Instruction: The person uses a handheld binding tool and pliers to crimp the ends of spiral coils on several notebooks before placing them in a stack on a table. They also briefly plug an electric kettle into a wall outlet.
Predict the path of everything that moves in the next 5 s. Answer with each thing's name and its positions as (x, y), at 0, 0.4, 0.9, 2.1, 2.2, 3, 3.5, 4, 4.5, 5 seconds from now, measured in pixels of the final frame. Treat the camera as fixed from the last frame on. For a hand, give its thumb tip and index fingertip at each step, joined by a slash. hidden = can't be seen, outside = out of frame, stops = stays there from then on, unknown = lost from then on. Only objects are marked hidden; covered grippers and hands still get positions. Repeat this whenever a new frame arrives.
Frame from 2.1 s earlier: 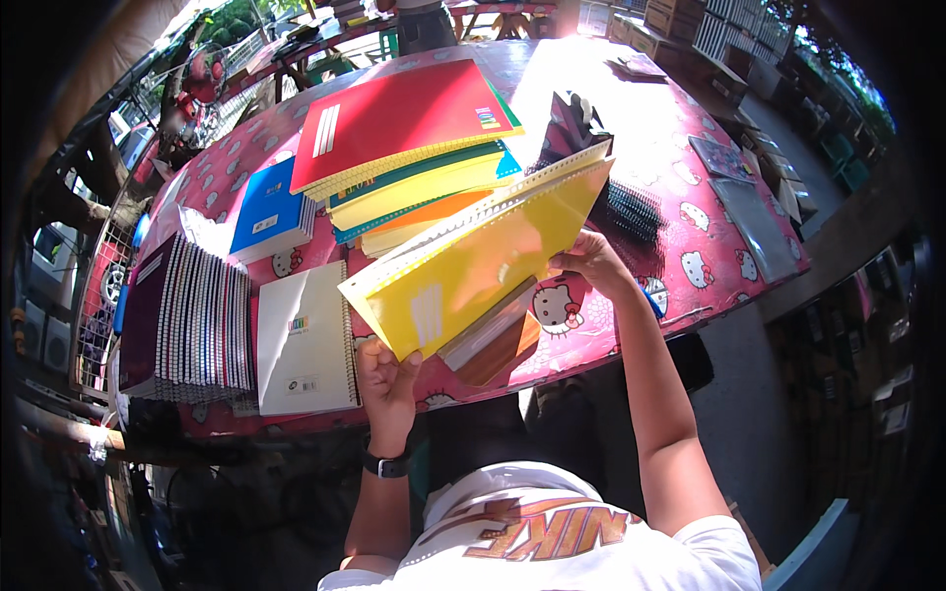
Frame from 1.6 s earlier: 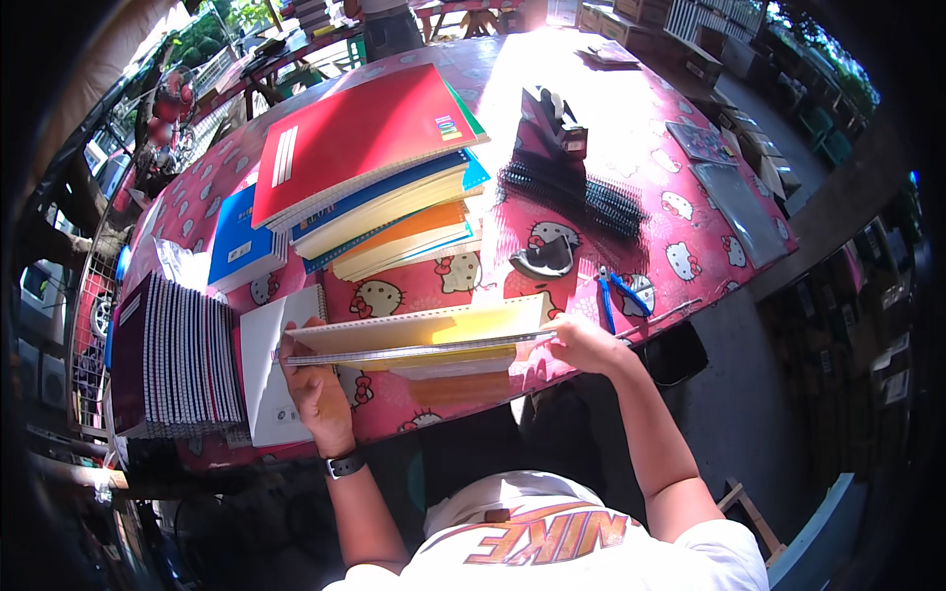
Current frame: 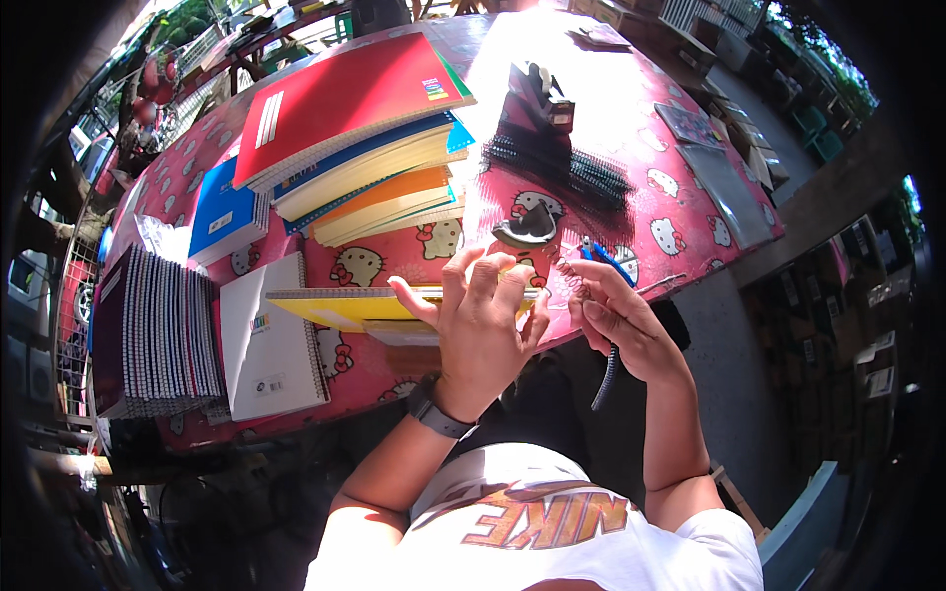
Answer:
yellow notebook: (387, 307) (385, 314) (375, 320) (364, 309) (359, 312) (369, 313) (370, 320) (342, 316) (423, 327) (419, 323)
black handheld binding tool: (526, 226) (526, 226) (526, 226) (514, 227) (496, 245) (589, 309) (548, 289) (504, 297) (490, 286) (446, 283)
black spiral coil: (608, 369) (580, 304) (566, 325) (559, 326) (552, 325) (593, 325) (587, 317) (584, 337) (573, 340) (542, 329)
left hand: (538, 300)/(530, 281) (519, 321)/(520, 290) (493, 346)/(502, 347) (520, 331)/(517, 320) (514, 331)/(511, 321) (522, 330)/(515, 310) (526, 334)/(517, 310) (489, 334)/(461, 315) (461, 332)/(428, 314) (456, 326)/(421, 277)
right hand: (589, 300)/(565, 270) (572, 309)/(558, 290) (557, 335)/(542, 322) (505, 253)/(526, 212) (495, 267)/(502, 235) (629, 313)/(583, 291) (588, 276)/(535, 270) (550, 286)/(522, 283) (518, 278)/(505, 268) (480, 278)/(476, 270)

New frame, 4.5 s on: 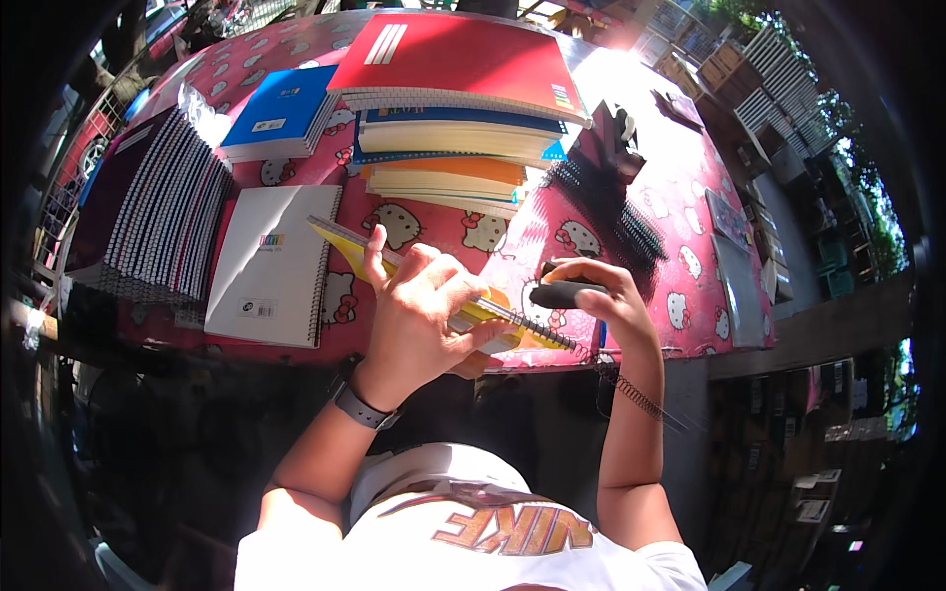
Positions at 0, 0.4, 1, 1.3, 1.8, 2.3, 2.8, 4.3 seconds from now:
black handheld binding tool: (566, 294) (526, 275) (530, 275) (528, 278) (497, 278) (478, 235) (437, 223) (436, 232)
black spiral coil: (603, 369) (583, 350) (572, 335) (575, 339) (550, 340) (529, 301) (524, 321) (512, 330)
left hand: (501, 326)/(477, 296) (501, 318)/(489, 259) (469, 302)/(456, 264) (471, 302)/(452, 262) (479, 306)/(442, 216) (378, 241)/(354, 192) (358, 253)/(359, 215) (366, 239)/(354, 200)
right hand: (576, 297)/(556, 282) (542, 282)/(527, 273) (547, 276)/(520, 264) (564, 299)/(517, 271) (557, 299)/(492, 262) (507, 233)/(468, 232) (470, 251)/(477, 237) (453, 263)/(452, 238)

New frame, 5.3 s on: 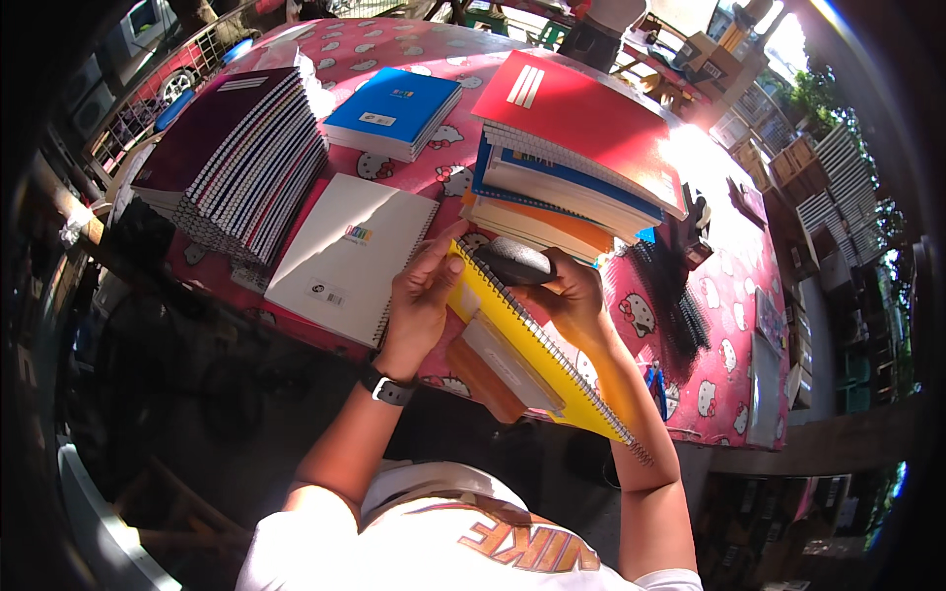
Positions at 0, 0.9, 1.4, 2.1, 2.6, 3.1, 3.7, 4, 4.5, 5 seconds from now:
yellow notebook: (525, 343) (562, 339) (517, 331) (552, 334) (579, 272) (468, 196) (442, 218) (312, 168) (338, 265) (340, 263)
black handheld binding tool: (514, 262) (553, 283) stops
black spiral coil: (550, 349) (594, 340) (583, 323) (611, 328) (713, 339) (627, 318) (574, 303) (377, 263) (276, 246) (287, 238)
left hand: (463, 267)/(460, 226) (514, 341)/(498, 312) (487, 336)/(484, 313) (483, 335)/(477, 324) (486, 340)/(428, 264) (413, 313)/(325, 256) (332, 316)/(325, 265) (309, 268)/(297, 248) (288, 320)/(264, 282) (275, 316)/(271, 268)
right hand: (525, 290)/(528, 262) (631, 382)/(665, 368) (558, 350)/(564, 327) (494, 337)/(499, 318) (723, 269)/(722, 244) (676, 204)/(656, 184) (611, 206)/(588, 167) (561, 305)/(559, 251) (403, 291)/(427, 266) (403, 267)/(426, 234)

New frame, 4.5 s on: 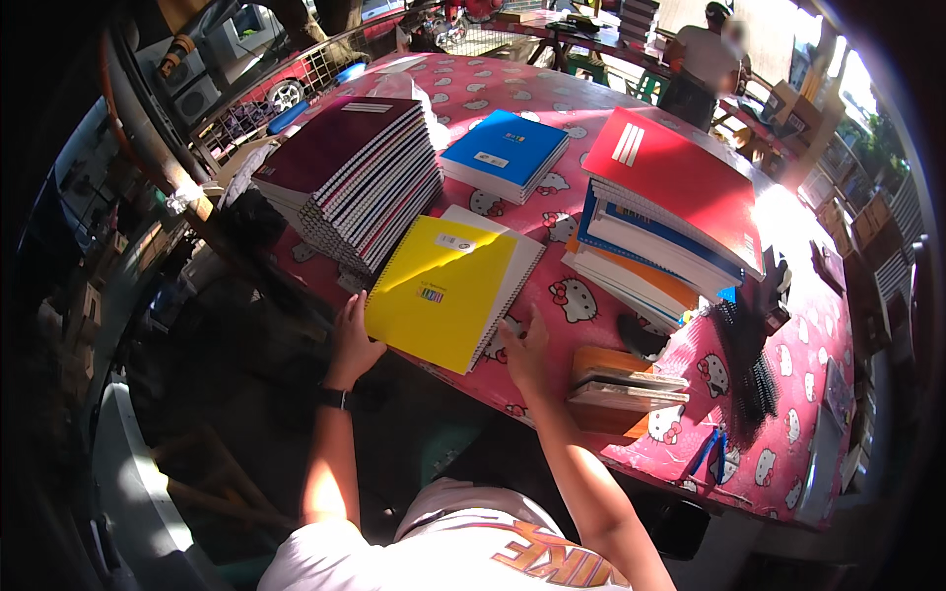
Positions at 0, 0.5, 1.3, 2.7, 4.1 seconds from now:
red notebook: (677, 180) (677, 180) (677, 180) (615, 273) (667, 378)
black spiral coil: (389, 263) (396, 260) (405, 250) stops
left hand: (385, 332)/(368, 293) (373, 326)/(376, 282) (378, 320)/(377, 266) (470, 302)/(502, 287) (605, 336)/(609, 317)
right hand: (498, 325)/(523, 305) (502, 302)/(526, 275) (507, 243)/(515, 237) (603, 364)/(588, 338) (686, 418)/(694, 409)

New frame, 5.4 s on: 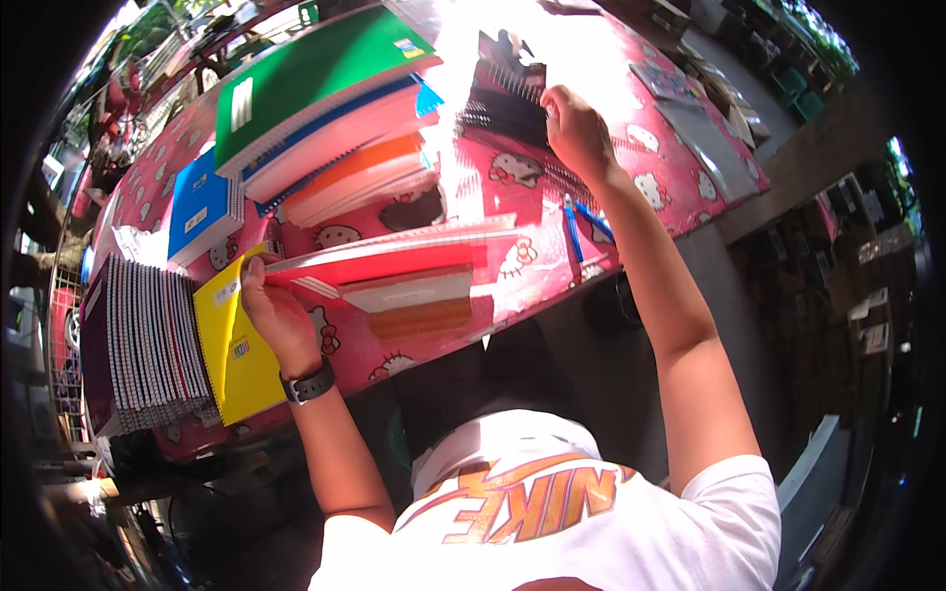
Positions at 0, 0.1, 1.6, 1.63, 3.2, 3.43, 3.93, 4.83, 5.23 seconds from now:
red notebook: (392, 259) (385, 266) (393, 280) (391, 279) (361, 274) (361, 275) (377, 268) (371, 251) (372, 254)
black spiral coil: (544, 136) (548, 183) (550, 257) (562, 265) (578, 324) (595, 323) (571, 281) (540, 242) (532, 251)
left hand: (248, 266)/(262, 258) (241, 272)/(258, 261) (269, 266)/(279, 269) (268, 268)/(279, 271) (519, 270)/(515, 246) (519, 266)/(514, 253) (506, 281)/(500, 265) (490, 257)/(490, 243) (486, 265)/(489, 254)
right hand: (549, 116)/(545, 105) (536, 145)/(524, 130) (502, 294)/(504, 272) (505, 295)/(504, 271) (584, 259)/(589, 201) (579, 273)/(571, 200) (556, 264)/(548, 246) (519, 253)/(516, 231) (518, 264)/(515, 248)

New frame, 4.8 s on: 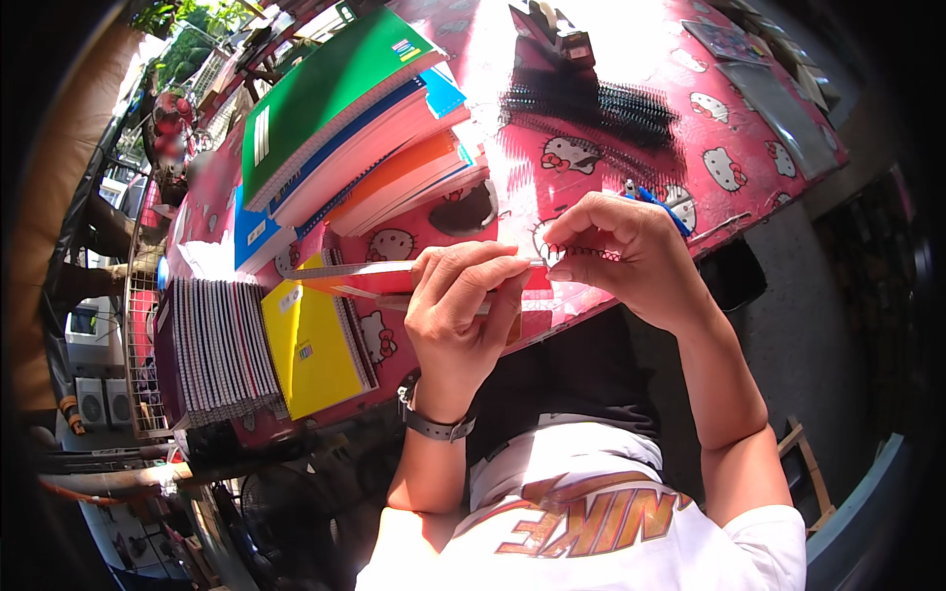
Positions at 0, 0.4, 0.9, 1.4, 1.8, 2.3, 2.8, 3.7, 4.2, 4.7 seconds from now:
red notebook: (392, 278) (395, 278) (385, 291) (396, 291) (391, 289) (386, 287) (390, 282) (442, 284) (435, 291) (423, 298)
black handheld binding tool: (463, 211) (463, 211) (463, 211) (463, 211) (539, 193) (561, 208) (627, 274) (499, 252) (466, 256) (432, 257)
black spiral coil: (584, 253) (573, 265) (584, 290) (608, 297) (631, 314) (636, 322) (682, 297) (631, 283) (597, 268) (556, 272)
left hand: (526, 273)/(520, 261) (522, 281)/(521, 272) (549, 295)/(538, 279) (559, 309)/(538, 291) (547, 292)/(532, 283) (551, 281)/(531, 276) (558, 277)/(538, 265) (491, 287)/(451, 264) (473, 283)/(422, 245) (432, 283)/(365, 250)
right hand: (560, 266)/(556, 241) (557, 280)/(552, 263) (578, 296)/(588, 283) (513, 223)/(513, 185) (561, 185)/(556, 174) (556, 243)/(554, 195) (676, 253)/(612, 256) (604, 217)/(535, 239) (516, 228)/(480, 225) (449, 237)/(445, 239)

